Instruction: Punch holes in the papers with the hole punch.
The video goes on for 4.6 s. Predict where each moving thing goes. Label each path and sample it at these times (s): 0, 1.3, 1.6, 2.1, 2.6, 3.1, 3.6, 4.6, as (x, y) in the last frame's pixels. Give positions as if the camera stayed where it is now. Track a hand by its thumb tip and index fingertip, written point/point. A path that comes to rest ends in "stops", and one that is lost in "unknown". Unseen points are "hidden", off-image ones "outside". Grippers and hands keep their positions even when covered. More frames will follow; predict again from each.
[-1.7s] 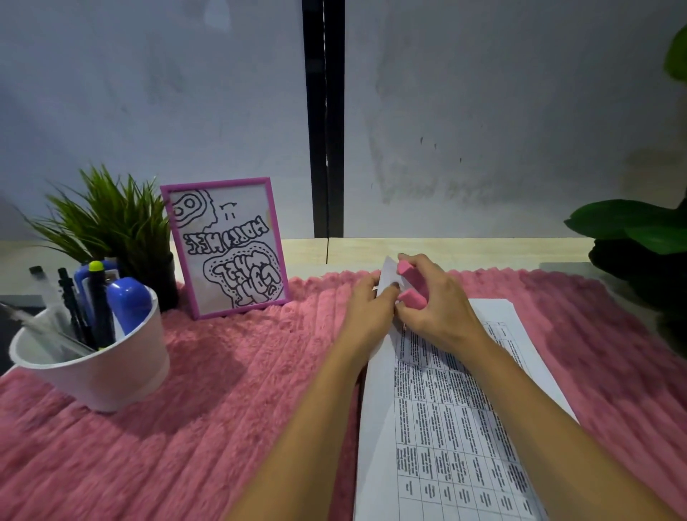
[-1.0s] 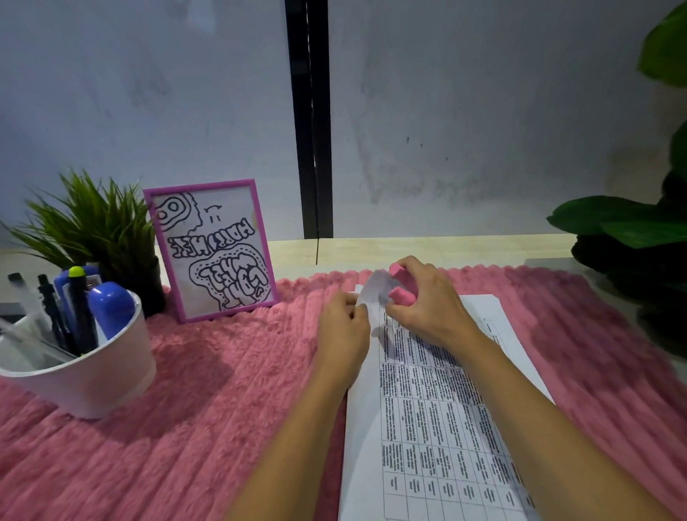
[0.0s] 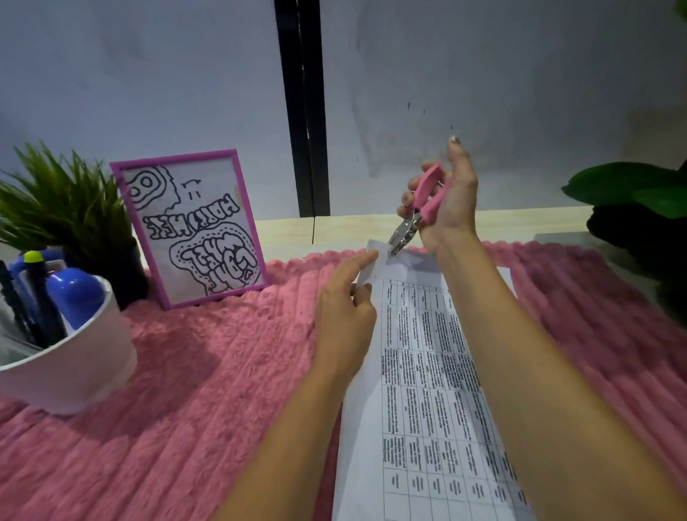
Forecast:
pink-handled hole punch: (420, 209) (413, 220) (418, 222) (453, 228) (458, 226) (461, 224) (462, 228) (506, 233)
printed paper sheet: (424, 376) (425, 385) (434, 381) (439, 377) (436, 378) (441, 379) stops
left hand: (364, 288)/(378, 246) (377, 293)/(393, 259) (374, 291)/(386, 260) (377, 292)/(383, 257) (375, 293)/(381, 258) (379, 292)/(397, 266) (395, 296)/(396, 268) (392, 297)/(399, 270)
right hand: (446, 139)/(419, 169) (424, 173)/(417, 190) (425, 168)/(408, 188) (460, 175)/(446, 195) (470, 175)/(454, 193) (469, 179)/(461, 194) (469, 182)/(453, 191) (515, 191)/(505, 200)

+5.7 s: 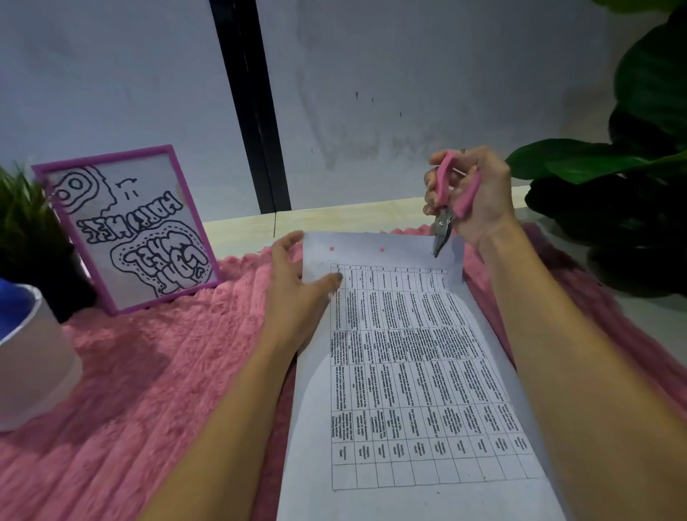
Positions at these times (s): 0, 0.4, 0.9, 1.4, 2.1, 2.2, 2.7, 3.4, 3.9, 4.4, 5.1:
pink-handled hole punch: (449, 201) (431, 205) (444, 196) (443, 200) (496, 239) (502, 228) (477, 219) (270, 272) (362, 243) (365, 253) (368, 239)
printed paper sheet: (399, 352) (397, 356) (397, 352) (396, 351) (399, 334) (407, 324) (374, 311) (196, 422) (160, 416) stops
left hand: (339, 277)/(311, 237) (328, 266)/(337, 258) (357, 216)/(340, 184) (433, 243)/(421, 245) (414, 207)/(395, 186) (382, 196)/(323, 176) (257, 389)/(234, 323) outside (252, 268)/(272, 253) (312, 281)/(309, 257) (314, 258)/(322, 264)
right hand: (453, 162)/(433, 166) (417, 157)/(412, 171) (433, 152)/(431, 159) (435, 157)/(431, 163) (454, 247)/(477, 229) (455, 230)/(482, 210) (425, 202)/(446, 207) (278, 308)/(280, 298) (357, 244)/(366, 250) (363, 249)/(363, 253) (352, 247)/(351, 237)

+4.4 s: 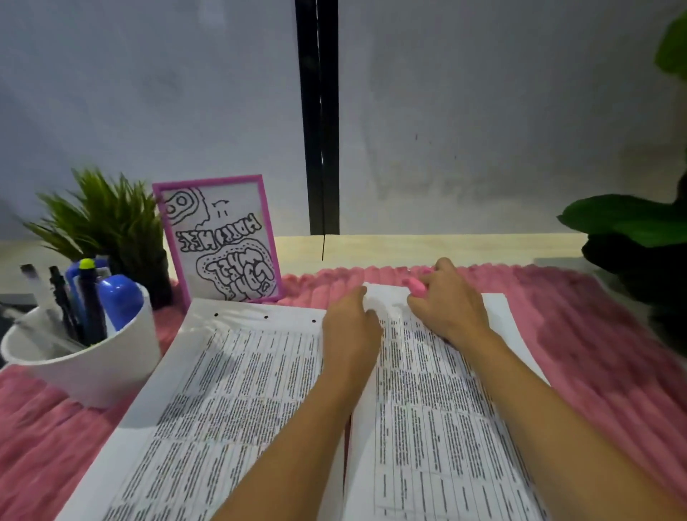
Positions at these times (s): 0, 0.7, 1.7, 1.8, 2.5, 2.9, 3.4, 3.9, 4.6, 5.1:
pink-handled hole punch: (418, 287) (425, 274) (424, 229) (423, 227) (410, 236) (411, 240) (409, 244) (410, 248) (428, 247) (456, 249)
left hand: (368, 307)/(366, 284) (374, 286)/(380, 293) (372, 288)/(379, 295) (371, 288)/(378, 295) (373, 285)/(379, 292) (372, 285)/(379, 291) (378, 291)/(384, 278) (380, 295)/(387, 279) (386, 298)/(390, 281) (387, 296)/(386, 279)
right hand: (417, 283)/(415, 286) (408, 280)/(408, 270) (433, 184)/(424, 194) (434, 181)/(423, 190) (414, 198)/(404, 205) (414, 205)/(409, 210) (410, 209)/(407, 216) (412, 214)/(411, 222) (430, 209)/(420, 212) (459, 211)/(448, 213)

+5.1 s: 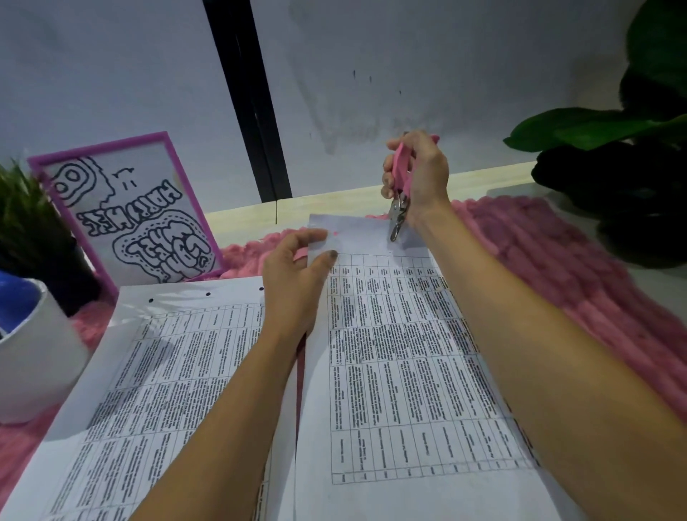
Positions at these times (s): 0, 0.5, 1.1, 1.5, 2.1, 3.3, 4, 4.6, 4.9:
pink-handled hole punch: (400, 188) (400, 183) (396, 190) (394, 190) (444, 187) (436, 191) (429, 193) (436, 164) (484, 213)
left hand: (334, 250)/(328, 231) (335, 250)/(330, 228) (335, 255)/(344, 243) (346, 263)/(345, 237) (341, 267)/(349, 252) (340, 260)/(344, 241) (406, 238)/(404, 237) (390, 231)/(393, 240) (424, 207)/(419, 207)
right hand: (397, 145)/(387, 149) (401, 139)/(391, 146) (395, 150)/(393, 156) (391, 147)/(376, 146) (446, 144)/(428, 144) (436, 148)/(421, 148) (425, 149)/(412, 153) (431, 114)/(422, 117) (432, 232)/(437, 224)

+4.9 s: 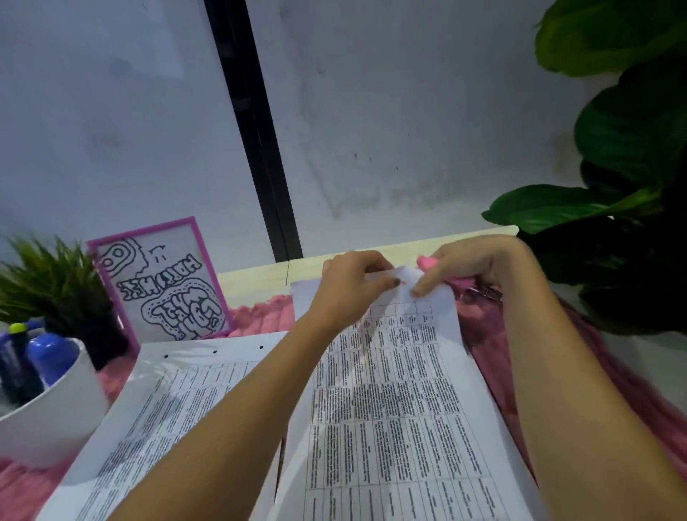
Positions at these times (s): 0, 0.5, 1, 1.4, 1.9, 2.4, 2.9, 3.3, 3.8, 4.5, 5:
pink-handled hole punch: (459, 281) (507, 158) (426, 59) (246, 295) (263, 315) (343, 278) (381, 314) (374, 282) (374, 280) (349, 247) (343, 254)
printed paper sheet: (381, 400) (374, 281) (225, 297) (163, 483) (211, 453) (153, 459) stops
printed paper sheet: hidden (372, 448) (372, 448) (372, 448) (372, 448) (372, 448) (386, 399) (381, 402) (382, 403) (370, 408) (368, 406)
left hand: (403, 277)/(399, 276) (326, 391)/(317, 353) (149, 430)/(127, 422) outside unknown
right hand: (411, 299)/(421, 289) (452, 147)/(469, 139) (366, 53)/(389, 46) (248, 322)/(258, 317) (268, 331)/(266, 332) (330, 284)/(342, 287) (351, 303)/(358, 300) (366, 283)/(367, 290) (361, 287)/(364, 285) (363, 197)/(343, 210) (347, 205)/(332, 221)

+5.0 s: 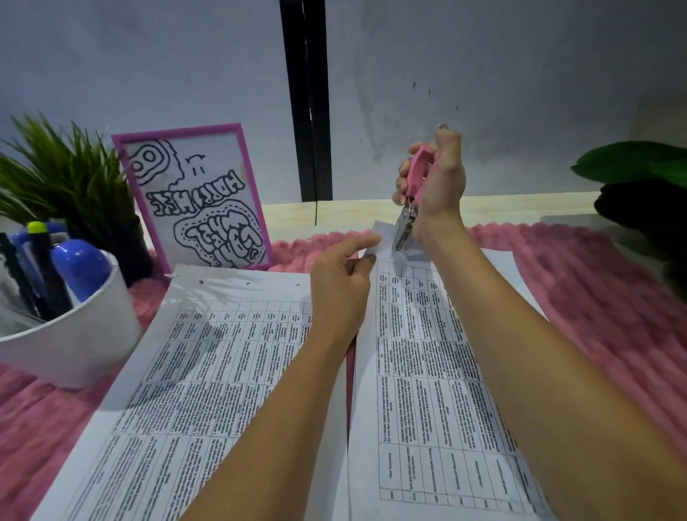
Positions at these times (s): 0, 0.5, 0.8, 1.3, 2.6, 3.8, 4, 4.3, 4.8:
pink-handled hole punch: (414, 193) (417, 199) (413, 203) (477, 208) (467, 208) (475, 198) (470, 198) (497, 206) (505, 212)
left hand: (369, 257)/(377, 234) (368, 259)/(376, 237) (378, 264)/(384, 246) (381, 265)/(385, 247) (386, 272)/(407, 263) (401, 252)/(402, 247) (407, 251)/(407, 247) (398, 253)/(398, 254) (396, 257)/(398, 254)
right hand: (435, 132)/(406, 152) (433, 150)/(418, 165) (432, 147)/(409, 165) (508, 150)/(470, 165) (486, 156)/(473, 172) (494, 139)/(457, 147) (477, 146)/(452, 149) (514, 151)/(484, 157) (537, 150)/(500, 172)

